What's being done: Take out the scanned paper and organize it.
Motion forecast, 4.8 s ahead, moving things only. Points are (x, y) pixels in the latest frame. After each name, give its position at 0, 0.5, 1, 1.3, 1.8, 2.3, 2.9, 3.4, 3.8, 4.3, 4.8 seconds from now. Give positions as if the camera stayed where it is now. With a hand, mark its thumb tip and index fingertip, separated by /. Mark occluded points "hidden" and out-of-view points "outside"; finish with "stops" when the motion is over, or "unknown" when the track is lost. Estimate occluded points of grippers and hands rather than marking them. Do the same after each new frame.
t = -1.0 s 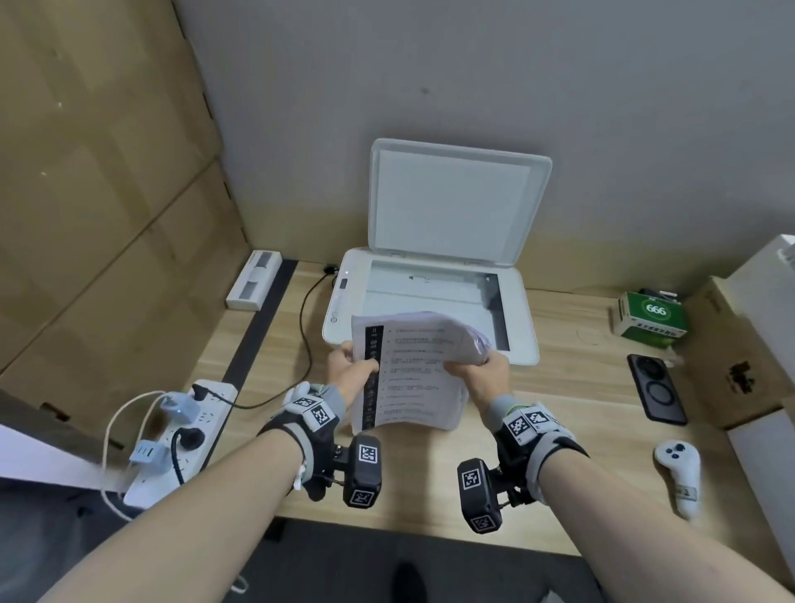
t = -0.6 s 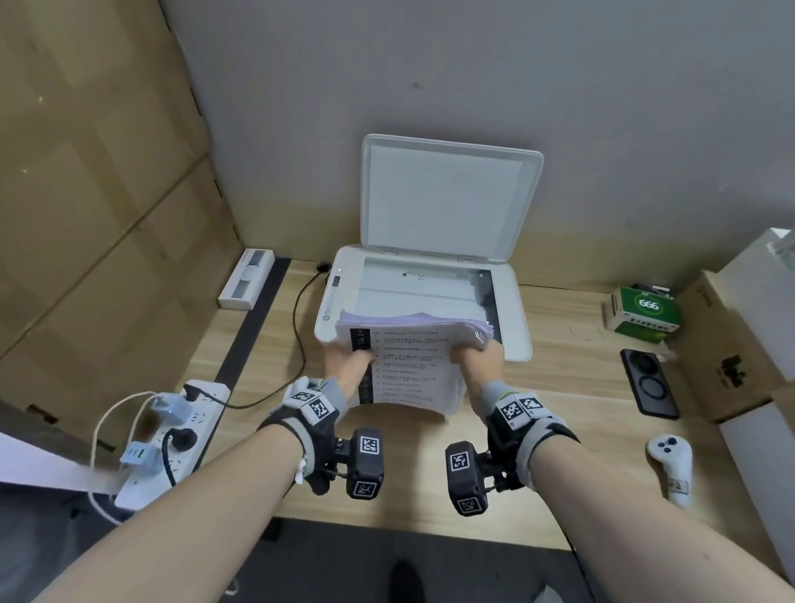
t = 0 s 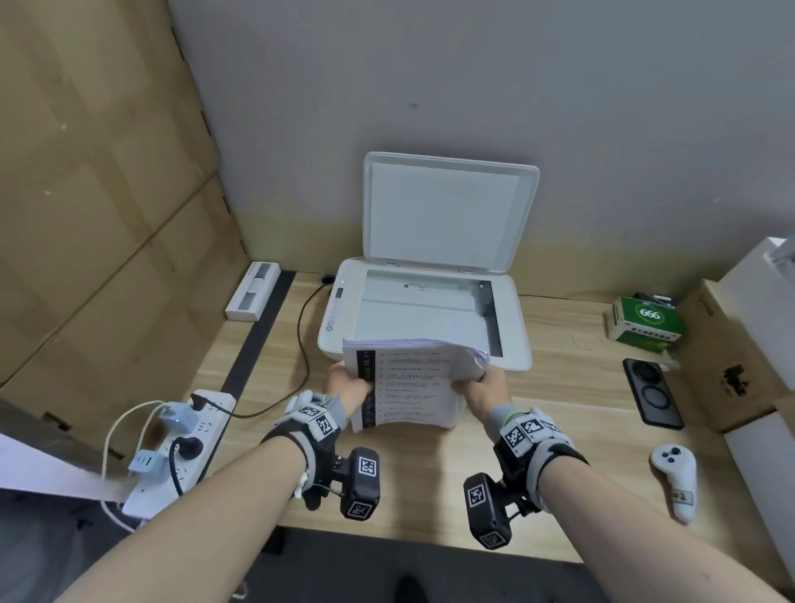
stack of printed paper: (411, 380) (413, 434) (411, 487) (411, 472) (413, 457) (413, 457) (414, 446) stops
white scanner lid: (446, 214) (446, 214) (446, 214) (446, 214) (446, 214) (446, 214) (446, 214) (446, 214) (447, 207) (448, 223) (434, 288)
left hand: (368, 390)/(371, 381) (360, 422)/(348, 397) (363, 453)/(369, 434) (377, 439)/(370, 412) (377, 438)/(386, 422) (382, 437)/(385, 415) (370, 380)/(382, 367) (366, 225)/(362, 213) (374, 199)/(372, 188) (366, 216)/(371, 210) (352, 320)/(355, 312)
right hand: (453, 388)/(454, 382) (456, 419)/(471, 404) (471, 451)/(456, 437) (461, 445)/(465, 421) (462, 443)/(460, 416) (460, 453)/(453, 430) (470, 392)/(461, 384) (506, 238)/(517, 230) (515, 207)/(520, 200) (525, 227)/(526, 222) (523, 343)/(518, 343)

